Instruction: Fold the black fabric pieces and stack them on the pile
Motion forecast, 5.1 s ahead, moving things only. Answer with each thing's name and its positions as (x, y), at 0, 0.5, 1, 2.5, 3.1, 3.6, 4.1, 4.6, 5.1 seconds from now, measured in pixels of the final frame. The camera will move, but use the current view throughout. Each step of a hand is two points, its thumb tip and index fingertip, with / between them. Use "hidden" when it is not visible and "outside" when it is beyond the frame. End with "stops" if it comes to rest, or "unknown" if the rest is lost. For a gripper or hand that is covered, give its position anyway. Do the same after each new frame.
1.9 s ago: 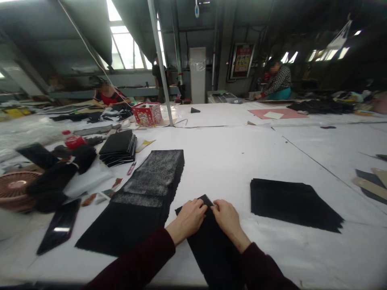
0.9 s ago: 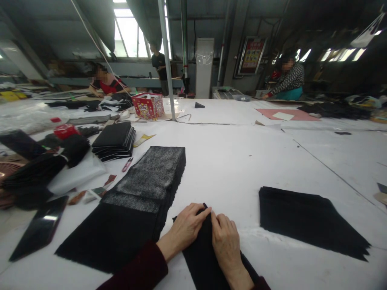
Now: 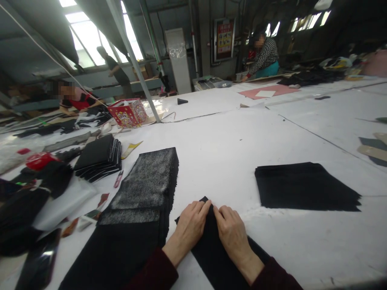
black fabric piece: (213, 251) (212, 248) (212, 247) (217, 250) (220, 252) (222, 250) (226, 254) (228, 257) (231, 267)
left hand: (205, 214)/(213, 204) (204, 214)/(214, 203) (203, 213)/(211, 202) (199, 208)/(208, 197) (204, 212)/(213, 201) (208, 218)/(222, 209) (211, 223)/(229, 215) (218, 227)/(234, 221) (225, 234)/(249, 230)
right hand: (219, 214)/(213, 208) (219, 217)/(212, 207) (220, 217)/(213, 209) (222, 212)/(213, 205) (233, 225)/(223, 215) (243, 233)/(232, 223) (251, 242)/(239, 230) (257, 248)/(246, 238) (269, 262)/(256, 253)

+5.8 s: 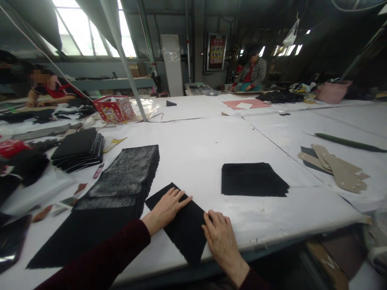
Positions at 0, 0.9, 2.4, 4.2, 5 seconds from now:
black fabric piece: (184, 224) (230, 208) (244, 177) stops
black fabric piece: (88, 230) hidden (88, 230) (83, 270) (180, 239)
left hand: (177, 206)/(193, 198) (215, 191)/(216, 189) (122, 216)/(123, 218) unknown
right hand: (206, 225)/(202, 215) (247, 201)/(242, 199) (215, 188)/(215, 183) (137, 191)/(137, 198) (183, 203)/(180, 203)

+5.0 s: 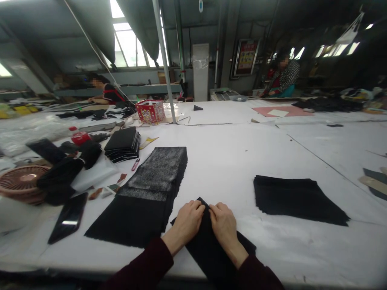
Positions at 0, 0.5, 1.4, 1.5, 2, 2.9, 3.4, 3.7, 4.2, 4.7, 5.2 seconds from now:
black fabric piece: (209, 248) (205, 244) (202, 240) (202, 239) (203, 237) (209, 244) (212, 249) (214, 251) (216, 252) stops
left hand: (201, 214)/(205, 214) (199, 213)/(207, 203) (198, 209)/(204, 199) (198, 207)/(201, 194) (196, 208)/(201, 200) (196, 214)/(207, 205) (200, 219)/(213, 209) (201, 221)/(216, 213) (204, 223)/(222, 216) (212, 229)/(230, 223) (219, 234)/(231, 225)
right hand: (213, 210)/(209, 209) (212, 215)/(205, 205) (210, 214)/(205, 206) (211, 214)/(205, 206) (211, 215)/(205, 206) (217, 219)/(210, 211) (224, 227)/(217, 217) (229, 230)/(221, 222) (235, 237)/(228, 229) (244, 246)/(235, 236) (255, 255)/(241, 240)

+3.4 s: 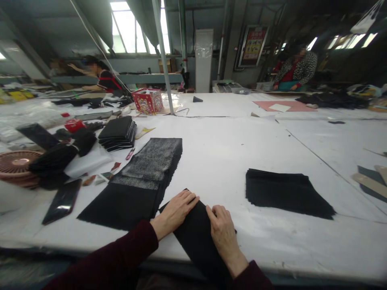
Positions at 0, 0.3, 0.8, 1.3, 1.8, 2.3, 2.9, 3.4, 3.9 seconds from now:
black fabric piece: (198, 235) (200, 238) (204, 240) (207, 242) (206, 243) (206, 242) (205, 239) (253, 230) (283, 191)
left hand: (189, 208)/(202, 199) (190, 209)/(205, 202) (193, 211)/(210, 206) (200, 217)/(217, 212) (206, 221)/(219, 214) (213, 230)/(231, 225) (202, 209)/(200, 210) (231, 205)/(231, 207) (263, 176)/(264, 171)
right hand: (212, 215)/(205, 206) (216, 219)/(209, 211) (221, 225)/(215, 218) (229, 234)/(222, 224) (238, 242)/(226, 228) (247, 252)/(233, 235) (233, 235)/(228, 229) (271, 224)/(262, 218) (295, 177)/(289, 170)

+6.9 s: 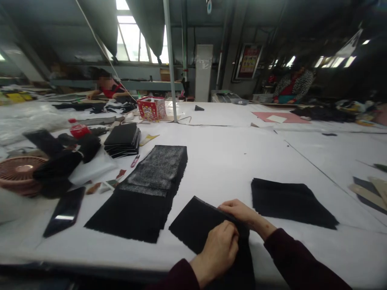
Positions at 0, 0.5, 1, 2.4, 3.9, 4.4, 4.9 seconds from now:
black fabric piece: (209, 230) (217, 239) (211, 239) (205, 229) (204, 232) (187, 232) (164, 232)
small black trapezoid fabric piece: hidden hidden hidden hidden (235, 241) (217, 194) (218, 176)
left hand: (235, 239)/(240, 239) (199, 221)/(205, 213) (185, 212)/(189, 205) (240, 239)/(245, 243) (219, 210)/(220, 215) unknown
right hand: (217, 205)/(220, 216) (214, 208)/(211, 206) (212, 216)/(208, 210) (261, 251)/(254, 250) (248, 220)/(251, 232) (231, 171)/(233, 174) (235, 171)/(233, 171)

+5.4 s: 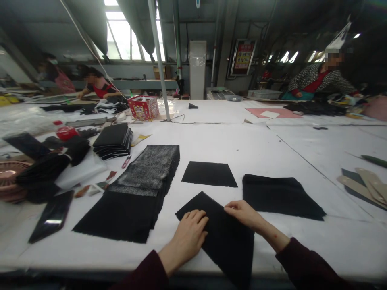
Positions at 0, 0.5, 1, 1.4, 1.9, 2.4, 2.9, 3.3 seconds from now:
black fabric piece: (221, 234) (210, 237) (206, 230) (204, 228) (203, 226) (203, 227) (203, 231) (204, 231)
left hand: (207, 234)/(213, 223) (200, 207)/(203, 206) (199, 205)/(207, 195) (198, 204)/(205, 195) (198, 203)/(204, 194) (198, 201)/(201, 191) (192, 201)/(199, 194) (191, 203)/(200, 194)
right hand: (223, 208)/(224, 213) (212, 200)/(208, 199) (210, 204)/(205, 198) (210, 205)/(203, 197) (209, 205)/(202, 197) (209, 205)/(204, 198) (203, 200)/(198, 195) (209, 204)/(203, 199)

